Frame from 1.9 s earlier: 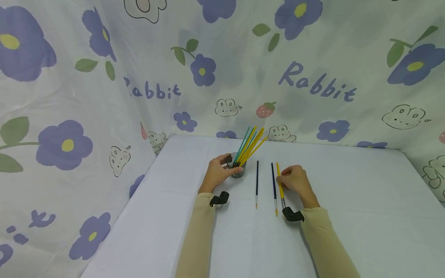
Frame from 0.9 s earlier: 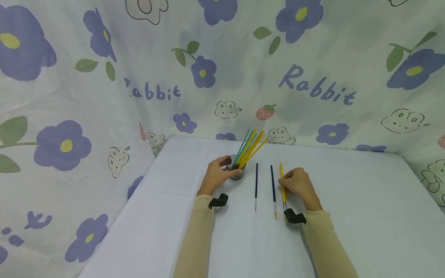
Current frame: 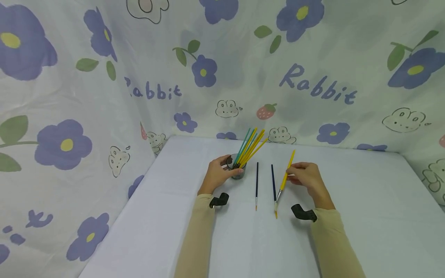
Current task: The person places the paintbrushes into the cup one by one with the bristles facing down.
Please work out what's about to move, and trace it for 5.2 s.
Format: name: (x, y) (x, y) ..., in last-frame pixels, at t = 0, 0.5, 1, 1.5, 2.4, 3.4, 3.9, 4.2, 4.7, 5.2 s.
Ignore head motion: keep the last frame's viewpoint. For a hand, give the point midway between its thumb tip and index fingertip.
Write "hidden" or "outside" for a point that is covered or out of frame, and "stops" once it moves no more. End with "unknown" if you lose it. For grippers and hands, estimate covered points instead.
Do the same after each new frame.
yellow paintbrush: (284, 181) (282, 176) (278, 167) (276, 161) (267, 147) (254, 149) (251, 151) hidden hidden hidden
right hand: (282, 170) (283, 165) (280, 159) (277, 154) (267, 142) (252, 145) (249, 149) (252, 149) (265, 146) (276, 155)

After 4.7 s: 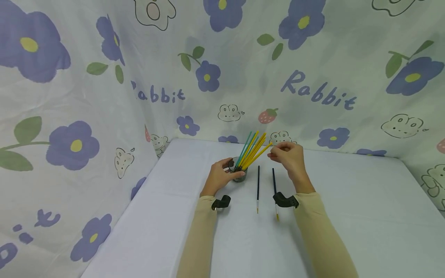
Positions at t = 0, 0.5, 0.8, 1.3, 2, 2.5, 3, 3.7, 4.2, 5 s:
thicker dark blue paintbrush: (275, 193) (275, 193) (275, 193) (275, 193) (276, 195) (275, 195) (277, 196) (278, 181) (281, 175) (281, 160)
right hand: (267, 149) (277, 158) (279, 166) (276, 174) (269, 184) (269, 190) (270, 191) (276, 176) (280, 171) (280, 157)

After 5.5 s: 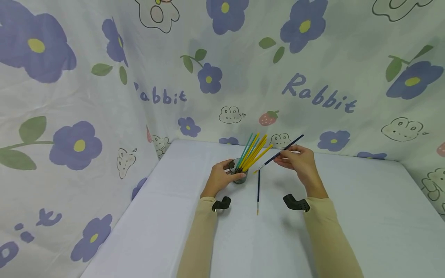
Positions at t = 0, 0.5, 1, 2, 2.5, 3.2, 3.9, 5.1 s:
thicker dark blue paintbrush: (278, 154) (274, 149) (268, 148) (254, 152) (250, 156) stops
right hand: (276, 152) (271, 146) (265, 145) (250, 150) (247, 153) (261, 154) (268, 170) (251, 185)

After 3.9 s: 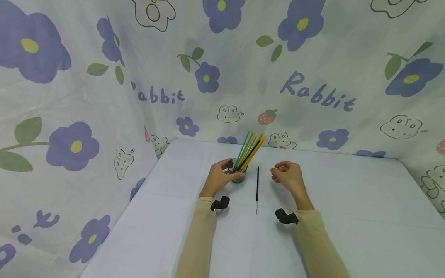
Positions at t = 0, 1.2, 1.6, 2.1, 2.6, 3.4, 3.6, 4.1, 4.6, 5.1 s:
thin dark blue paintbrush: (257, 190) (256, 189) (256, 195) (258, 200) (262, 184) (271, 170) (272, 166) (273, 155) (267, 150) (262, 151)
right hand: (266, 169) (249, 184) (249, 193) (251, 195) (257, 183) (267, 167) (269, 164) (270, 154) (264, 148) (259, 148)

